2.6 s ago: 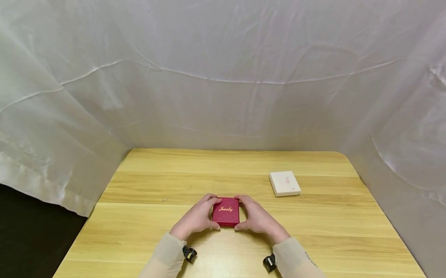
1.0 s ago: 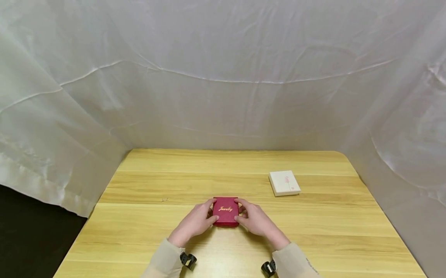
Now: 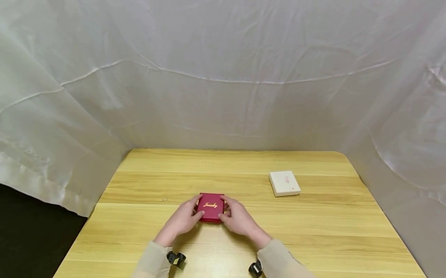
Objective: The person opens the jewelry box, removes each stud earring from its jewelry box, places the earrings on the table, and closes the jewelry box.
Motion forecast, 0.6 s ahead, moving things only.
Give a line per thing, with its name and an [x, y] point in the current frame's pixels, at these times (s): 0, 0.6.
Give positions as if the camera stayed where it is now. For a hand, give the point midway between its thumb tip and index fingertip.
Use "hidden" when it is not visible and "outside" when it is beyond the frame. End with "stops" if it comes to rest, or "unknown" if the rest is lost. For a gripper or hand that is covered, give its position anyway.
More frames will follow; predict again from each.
red jewelry box lid: [210, 207] [193, 205]
left hand: [205, 203] [187, 201]
right hand: [221, 205] [203, 204]

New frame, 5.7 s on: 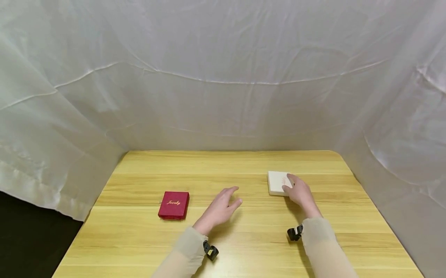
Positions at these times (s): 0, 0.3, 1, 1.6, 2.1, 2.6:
white jewelry box lid: [281, 183] [278, 185] [272, 189] [266, 191] [251, 195] [237, 202]
left hand: [242, 192] [248, 193] [263, 198] [258, 196] [242, 194] [229, 202]
right hand: [287, 180] [284, 183] [279, 188] [273, 190] [259, 193] [245, 202]

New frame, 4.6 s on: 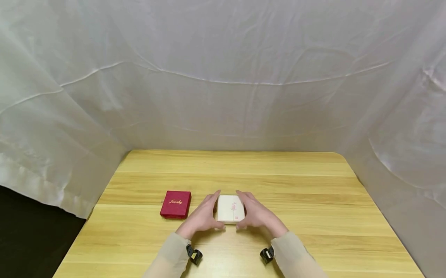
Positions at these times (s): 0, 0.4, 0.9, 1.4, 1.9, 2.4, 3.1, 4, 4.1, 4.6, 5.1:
white jewelry box lid: [231, 208] [231, 208] [231, 208] [231, 208] [231, 208] [231, 207] [231, 207] [240, 201] [242, 200] [250, 189] [252, 184]
right hand: [238, 208] [237, 210] [237, 210] [237, 210] [237, 210] [237, 208] [238, 206] [246, 203] [249, 201] [257, 190] [259, 185]

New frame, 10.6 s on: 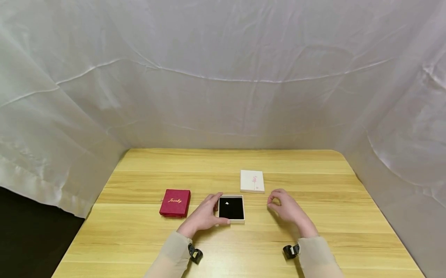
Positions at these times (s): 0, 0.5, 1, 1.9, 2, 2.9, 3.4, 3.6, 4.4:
star stud earring: [268, 205] [284, 203] [290, 205] hidden hidden [290, 206] stops
right hand: [270, 205] [286, 204] [291, 205] [270, 199] [263, 199] [232, 205] [228, 205] stops

